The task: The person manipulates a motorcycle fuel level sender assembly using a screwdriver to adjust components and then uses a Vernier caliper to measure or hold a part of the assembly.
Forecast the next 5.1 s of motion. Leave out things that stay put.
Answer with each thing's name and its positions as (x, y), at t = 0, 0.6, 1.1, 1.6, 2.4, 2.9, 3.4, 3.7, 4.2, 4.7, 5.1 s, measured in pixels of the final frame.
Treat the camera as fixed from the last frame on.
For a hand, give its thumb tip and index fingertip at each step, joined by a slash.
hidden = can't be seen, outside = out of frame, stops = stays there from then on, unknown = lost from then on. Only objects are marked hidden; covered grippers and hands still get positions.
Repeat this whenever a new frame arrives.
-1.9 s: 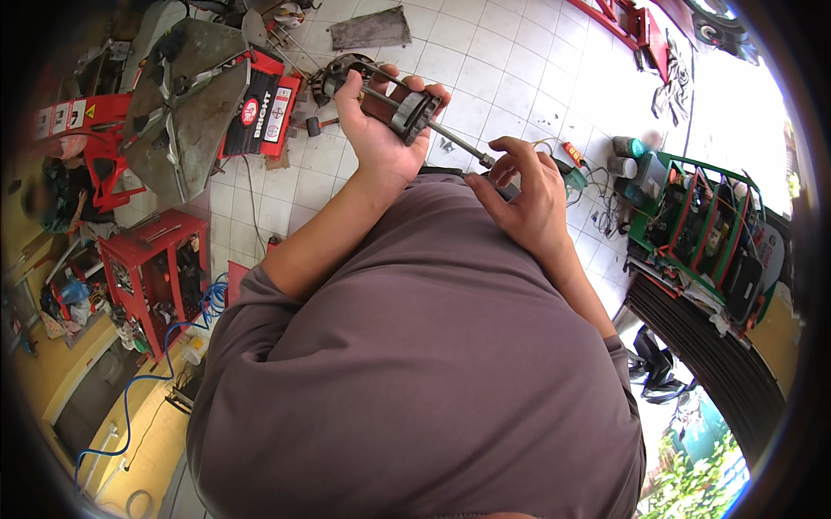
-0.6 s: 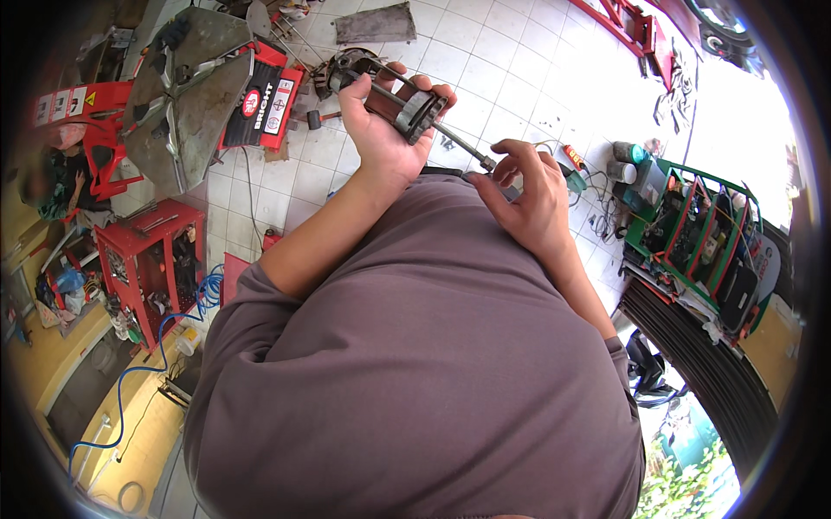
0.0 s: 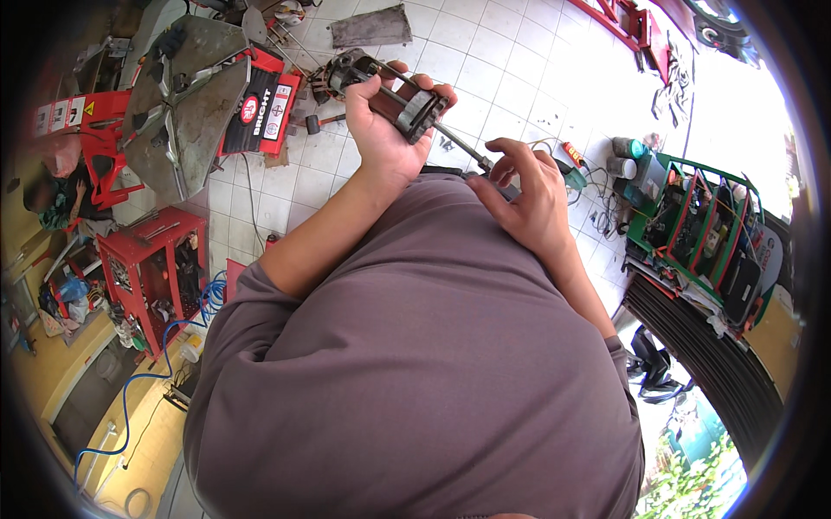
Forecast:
metal cage assembly with threaded rod: (395, 103) (397, 103) (398, 103) (402, 100) (399, 105) (384, 109) (366, 116) (369, 117) (383, 117) (391, 113) (396, 110)
right hand: (481, 169)/(493, 157) (481, 170)/(497, 157) (481, 173)/(495, 157) (480, 170)/(496, 152) (478, 174)/(494, 160) (463, 175)/(481, 157) (538, 137)/(465, 126) (545, 135)/(463, 133) (472, 170)/(471, 145) (474, 164)/(483, 146) (477, 165)/(486, 143)

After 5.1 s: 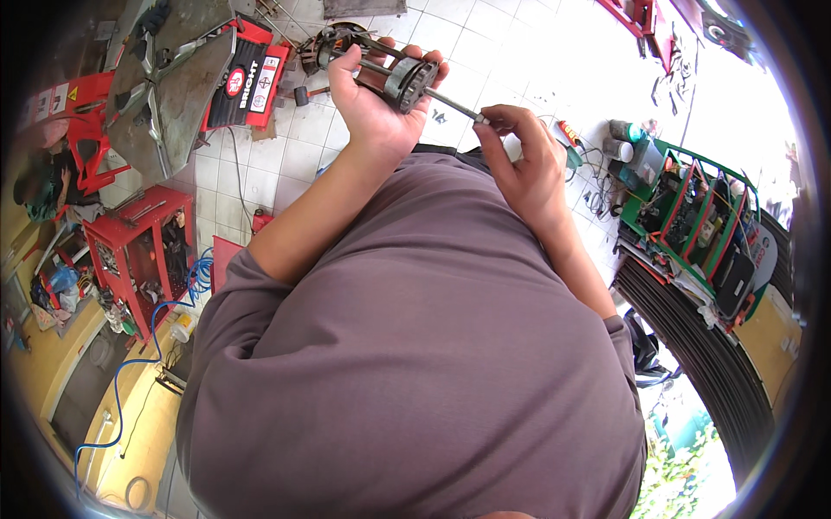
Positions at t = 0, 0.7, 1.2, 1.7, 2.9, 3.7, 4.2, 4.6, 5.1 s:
metal cage assembly with threaded rod: (390, 75) (459, 103) (543, 143) (541, 179) (527, 167) (535, 150) (542, 150) stops
left hand: (352, 47)/(387, 43) (424, 68)/(463, 70) (514, 107)/(543, 108) (505, 148)/(534, 142) (497, 138)/(517, 136) (501, 120)/(526, 119) (508, 120)/(532, 120) unknown
right hand: (477, 136)/(488, 114) (526, 173)/(538, 156) (583, 206)/(597, 190) (588, 218)/(599, 207) (582, 212)/(590, 201) (591, 195)/(602, 186) stops

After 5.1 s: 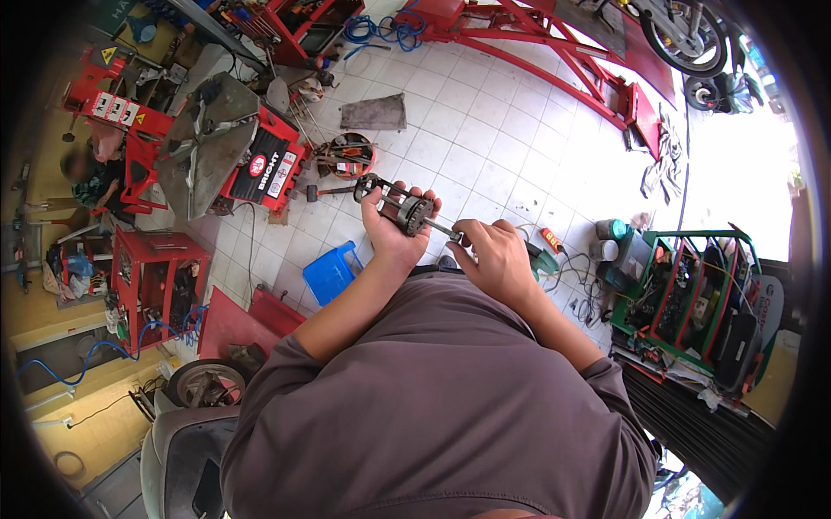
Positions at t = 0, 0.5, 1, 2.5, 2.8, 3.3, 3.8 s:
metal cage assembly with threaded rod: (399, 206) (401, 207) (406, 215) (444, 167) (427, 177) (391, 170) (398, 186)
left hand: (378, 187)/(401, 188) (381, 188)/(403, 189) (386, 193)/(411, 196) (446, 236)/(427, 249) (384, 169)/(453, 180) (400, 163)/(412, 158) (415, 185)/(422, 174)
right hand: (454, 245)/(465, 237) (456, 244)/(467, 236) (452, 245)/(460, 233) (458, 163)/(471, 155) (441, 184)/(451, 176) (447, 235)/(455, 222) (446, 255)/(459, 240)

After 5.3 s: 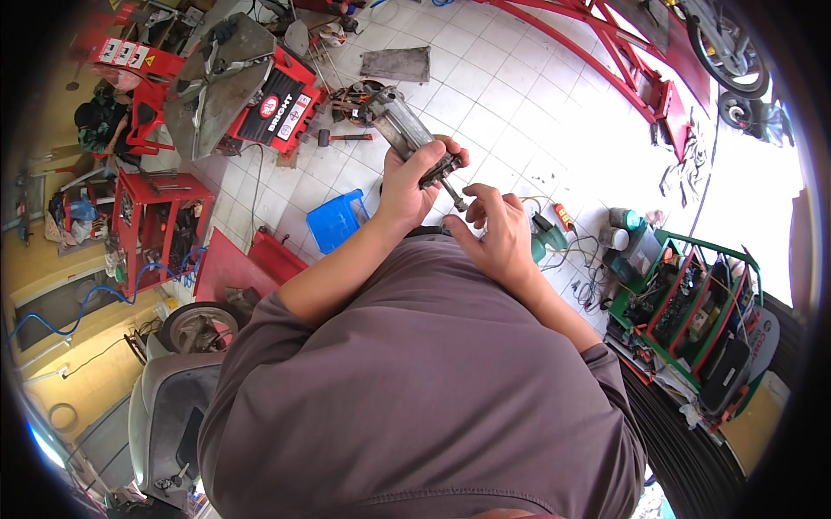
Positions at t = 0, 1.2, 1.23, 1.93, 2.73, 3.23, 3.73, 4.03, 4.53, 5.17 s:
metal cage assembly with threaded rod: (413, 135) (422, 139) (422, 139) (426, 141) (426, 144) (424, 147) (423, 150) (420, 152) (416, 154) (414, 166)
left hand: (436, 144)/(447, 144) (451, 154)/(459, 147) (452, 154)/(460, 148) (458, 161)/(453, 152) (455, 162)/(449, 148) (454, 167)/(448, 151) (454, 171)/(447, 157) (451, 172)/(444, 159) (446, 174)/(437, 159) (445, 185)/(438, 170)
right hand: (453, 215)/(470, 201) (460, 217)/(475, 200) (461, 217)/(476, 200) (466, 218)/(474, 204) (464, 221)/(477, 208) (462, 224)/(476, 212) (459, 229)/(472, 212) (457, 230)/(470, 217) (453, 230)/(466, 215) (452, 236)/(465, 225)

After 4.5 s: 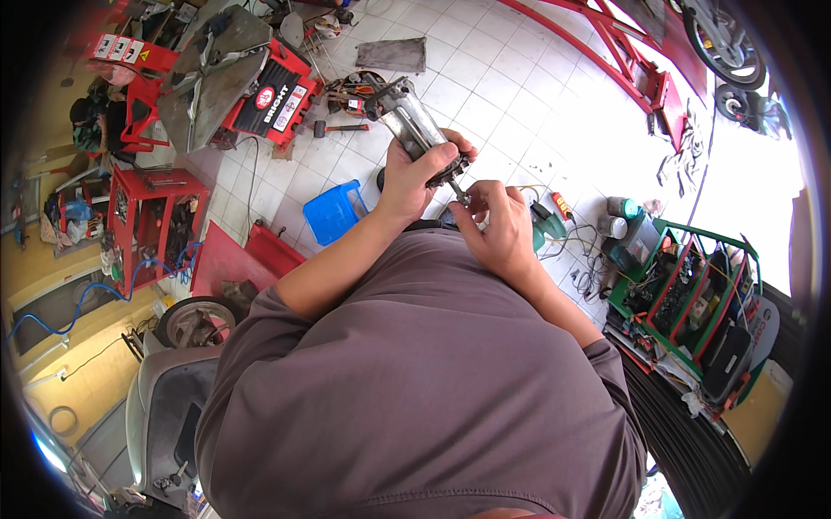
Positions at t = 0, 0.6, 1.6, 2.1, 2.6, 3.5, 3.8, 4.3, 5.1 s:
metal cage assembly with threaded rod: (418, 130) (416, 142) (402, 136) (367, 85) (337, 59) (311, 56) (315, 47) (323, 38) (321, 31)
left hand: (449, 149)/(440, 134) (448, 160)/(440, 147) (431, 146)/(439, 140) (386, 88)/(394, 87) (343, 59)/(346, 59) (317, 54)/(315, 58) (320, 46)/(322, 47) (329, 38)/(338, 37) (333, 35)/(342, 37)
right hand: (457, 208)/(470, 192) (456, 214)/(468, 202) (441, 205)/(454, 189) (401, 147)/(409, 134) (365, 118)/(374, 104) (326, 102)/(339, 90) (329, 94)/(344, 84) (338, 83)/(348, 84) (334, 72)/(344, 78)

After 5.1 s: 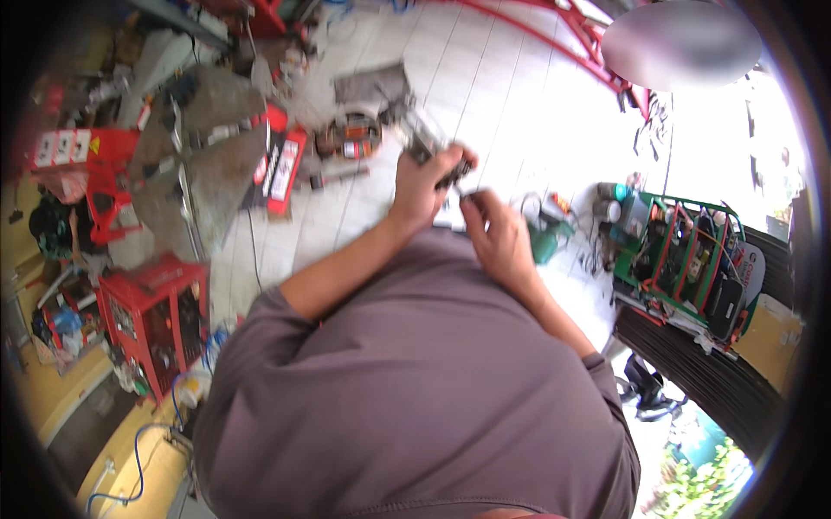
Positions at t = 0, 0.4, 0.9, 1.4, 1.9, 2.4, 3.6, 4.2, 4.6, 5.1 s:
metal cage assembly with threaded rod: (426, 140) (437, 119) (522, 64) (537, 42) (533, 28) (511, 26) (497, 29) (493, 34) (489, 41) (471, 37)
left hand: (455, 155)/(462, 156) (464, 134)/(473, 133) (575, 110)/(561, 78) (594, 94)/(584, 48) (577, 56)/(583, 13) (551, 50)/(570, 4) (547, 55)/(566, 2) (550, 71)/(561, 9) (538, 76)/(553, 11) (524, 62)/(534, 6)
right hand: (465, 206)/(472, 208) (475, 196)/(485, 188) (532, 168)/(546, 147) (564, 159)/(573, 142) (568, 152)/(595, 143) (572, 155)/(584, 144) (544, 160)/(585, 138) (536, 163)/(579, 141) (538, 166)/(576, 144) (527, 163)/(562, 141)

